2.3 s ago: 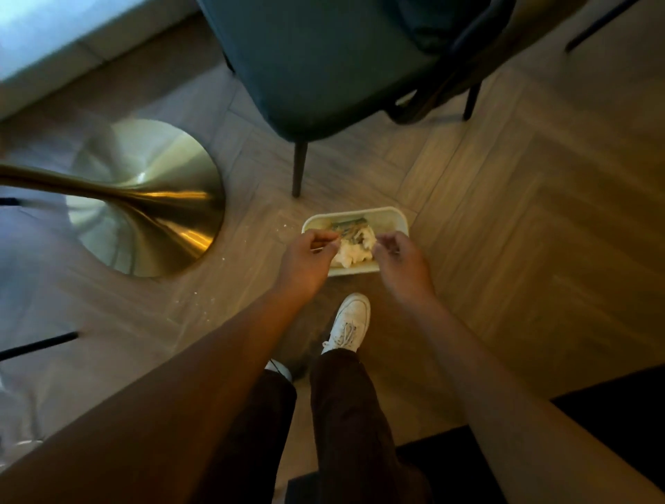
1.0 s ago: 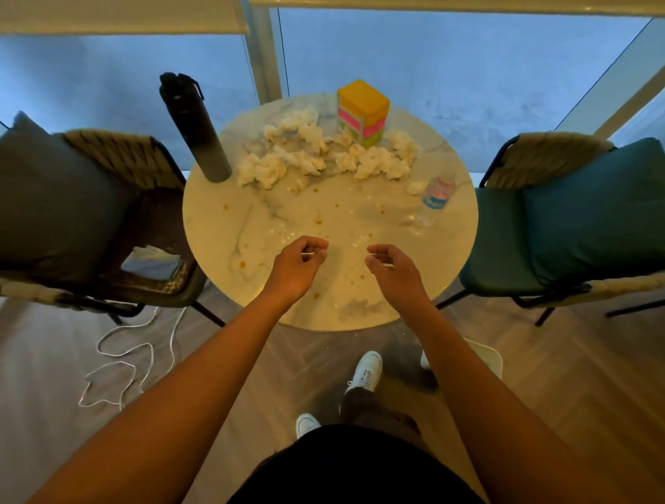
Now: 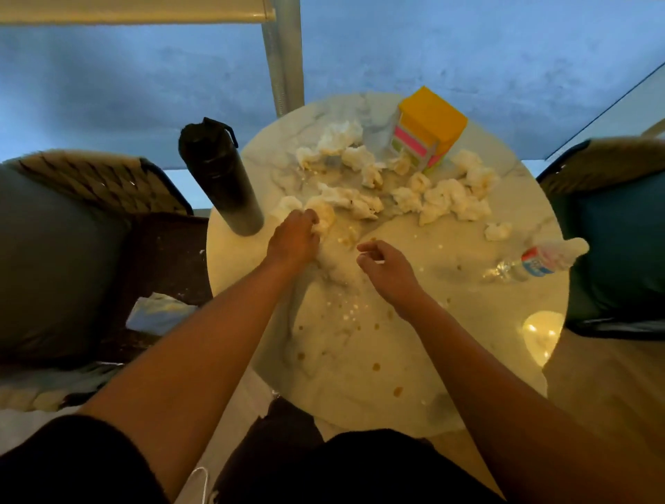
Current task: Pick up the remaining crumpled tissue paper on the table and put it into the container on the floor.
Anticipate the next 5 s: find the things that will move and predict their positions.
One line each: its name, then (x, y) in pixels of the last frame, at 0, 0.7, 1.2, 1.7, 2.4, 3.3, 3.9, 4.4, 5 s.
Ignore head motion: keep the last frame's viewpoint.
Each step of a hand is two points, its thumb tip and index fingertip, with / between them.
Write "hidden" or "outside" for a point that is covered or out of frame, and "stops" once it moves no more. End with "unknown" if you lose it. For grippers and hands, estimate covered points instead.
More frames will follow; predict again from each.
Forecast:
crumpled white tissue: (316, 218) (336, 250) (354, 267) (416, 321) (559, 442) (656, 442) (548, 389) (515, 389) hidden
crumpled white tissue: hidden (298, 239) (302, 256) (385, 307) (538, 437) (637, 423) (537, 389) (506, 388) hidden
left hand: (316, 233)/(316, 221) (292, 242)/(301, 227) (298, 251)/(310, 248) (379, 316)/(387, 298) (538, 440)/(537, 428) (639, 428)/(636, 414) (535, 395)/(532, 387) (504, 390)/(503, 380) (587, 390)/(574, 383)
right hand: (360, 255)/(357, 250) (343, 249)/(340, 240) (362, 258)/(358, 260) (405, 331)/(418, 314) (576, 452)/(570, 433) outside (557, 391)/(554, 385) (526, 391)/(519, 379) (628, 399)/(614, 389)

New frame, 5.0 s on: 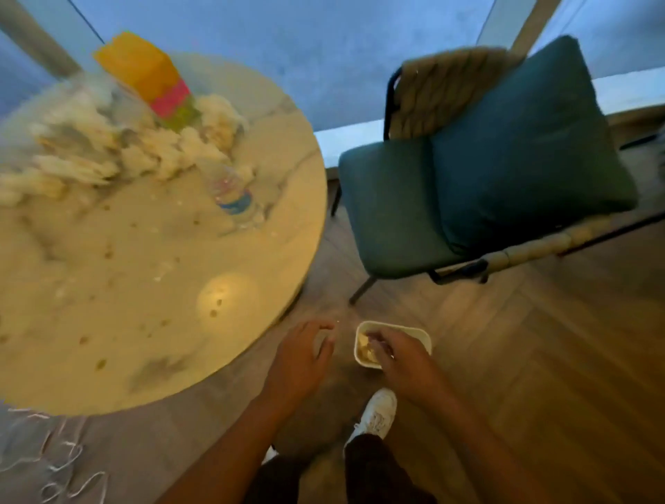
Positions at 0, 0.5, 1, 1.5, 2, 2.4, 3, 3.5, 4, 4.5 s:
crumpled white tissue: (96, 171) (96, 171) (96, 171) (90, 174) (39, 187) (23, 188) (22, 231) (95, 280) (196, 377) (312, 381)
crumpled white tissue: (36, 185) (36, 185) (36, 185) (36, 185) (40, 184) (29, 188) (10, 234) (57, 278) (139, 352) (278, 350)
left hand: (329, 336)/(323, 330) (101, 339)/(111, 328) (8, 267)/(8, 258) outside (19, 186)/(13, 161) (7, 186)/(9, 177) outside (34, 286)/(53, 268) (122, 359)/(146, 347) (272, 350)/(279, 344)
right hand: (372, 339)/(365, 331) (156, 358)/(149, 348) (75, 268)/(67, 262) (74, 188)/(85, 178) (22, 198)/(24, 198) outside (7, 243)/outside (65, 292)/(77, 267) (164, 379)/(171, 371) (307, 393)/(317, 377)

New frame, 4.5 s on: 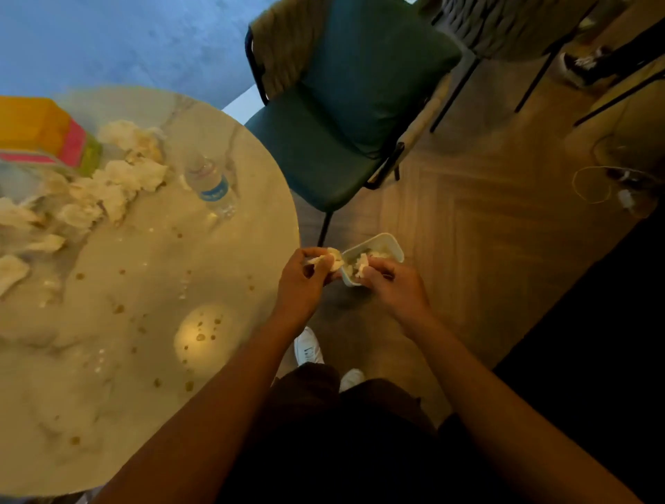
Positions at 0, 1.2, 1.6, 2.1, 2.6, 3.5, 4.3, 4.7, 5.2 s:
crumpled white tissue: (362, 266) (387, 251) hidden hidden hidden hidden hidden hidden hidden
crumpled white tissue: (329, 260) (365, 259) (377, 254) hidden hidden hidden hidden hidden hidden
crumpled white tissue: (79, 215) (79, 215) (79, 215) (79, 215) (79, 215) (91, 213) (70, 259) (89, 280) (87, 283)
small crumpled tissue: (47, 244) (47, 244) (47, 244) (47, 244) (47, 244) (47, 244) (47, 244) (60, 244) (43, 295)
left hand: (329, 257)/(327, 255) (369, 260)/(363, 255) (374, 253)/(371, 249) (340, 236)/(338, 230) (207, 344)/(205, 336) (96, 222)/(80, 208) (19, 275)/(15, 258) (49, 254)/(53, 248) (30, 295)/(45, 292)
right hand: (367, 268)/(364, 259) (389, 251)/(387, 251) (390, 247)/(386, 248) (375, 229)/(369, 228) (247, 323)/(237, 327) (140, 226)/(128, 223) (61, 252)/(50, 243) (85, 272)/(76, 262) (77, 284)/(80, 265)

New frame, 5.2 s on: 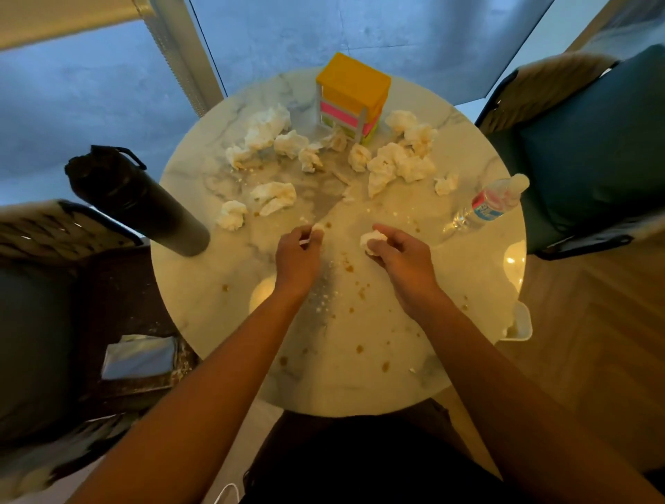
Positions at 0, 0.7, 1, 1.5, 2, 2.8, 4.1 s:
crumpled white tissue: (372, 242) (458, 288) (535, 308) (610, 346) (538, 327) (508, 327) hidden
small crumpled tissue: (315, 231) (433, 281) (511, 299) (591, 339) (511, 330) hidden hidden
left hand: (318, 228)/(317, 229) (442, 292)/(441, 272) (524, 303)/(514, 292) (602, 337)/(590, 336) (516, 329)/(511, 325) (499, 328)/(503, 325) (509, 332)/(517, 322)
right hand: (371, 241)/(373, 225) (457, 292)/(457, 275) (538, 312)/(538, 295) (620, 347)/(615, 335) (541, 327)/(548, 324) (526, 321)/(524, 313) (562, 334)/(556, 328)

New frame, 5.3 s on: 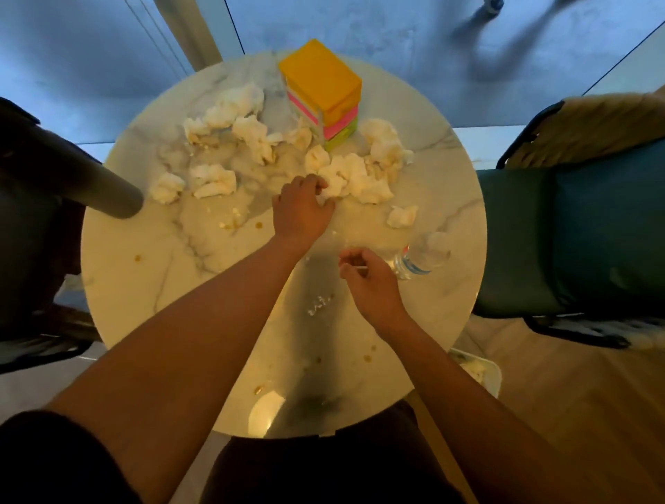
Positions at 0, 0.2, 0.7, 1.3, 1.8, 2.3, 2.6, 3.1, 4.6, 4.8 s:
crumpled white tissue: (332, 182) (334, 183) (331, 186) (333, 216) (340, 230) (330, 234) (321, 251) (367, 373) (495, 397) (466, 383)
small tissue scrap: hidden hidden hidden (286, 183) (289, 197) (291, 212) (285, 251) (319, 339) (465, 395) hidden
left hand: (333, 199)/(324, 189) (328, 198)/(321, 194) (328, 208)/(322, 189) (314, 227)/(321, 218) (290, 196)/(296, 183) (285, 211)/(288, 210) (280, 254)/(277, 249) (318, 331)/(323, 324) (455, 388)/(457, 384) (446, 375)/(448, 374)
right hand: (345, 264)/(339, 257) (348, 254)/(343, 246) (345, 235)/(342, 226) (340, 207)/(334, 202) (345, 227)/(344, 212) (345, 229)/(326, 226) (329, 254)/(326, 235) (378, 364)/(385, 364) (492, 394)/(492, 389) (469, 378)/(466, 375)

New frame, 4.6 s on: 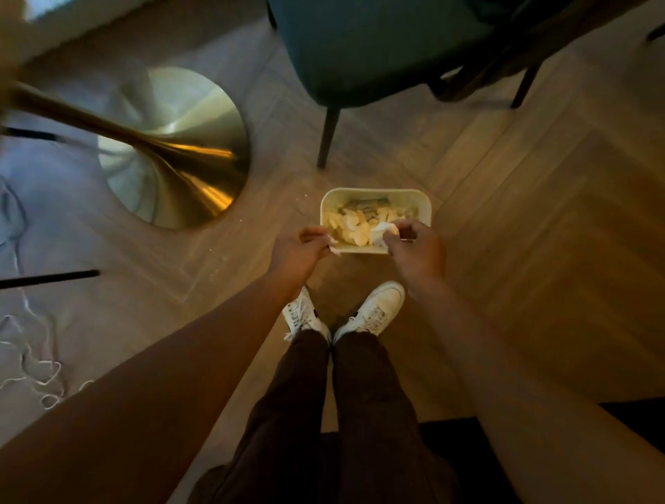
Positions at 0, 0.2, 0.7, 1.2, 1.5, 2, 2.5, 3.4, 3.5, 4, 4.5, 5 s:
crumpled white tissue: (383, 234) (369, 229) (363, 229) (357, 228) (357, 228) hidden hidden hidden hidden hidden hidden hidden
left hand: (327, 241)/(327, 234) (339, 229)/(342, 226) (341, 234)/(354, 224) (339, 216)/(345, 205) (279, 202)/(285, 185) outside unknown
right hand: (386, 231)/(387, 224) (377, 223)/(376, 219) (361, 237)/(354, 232) (375, 217)/(369, 214) (379, 207)/(367, 195) outside unknown

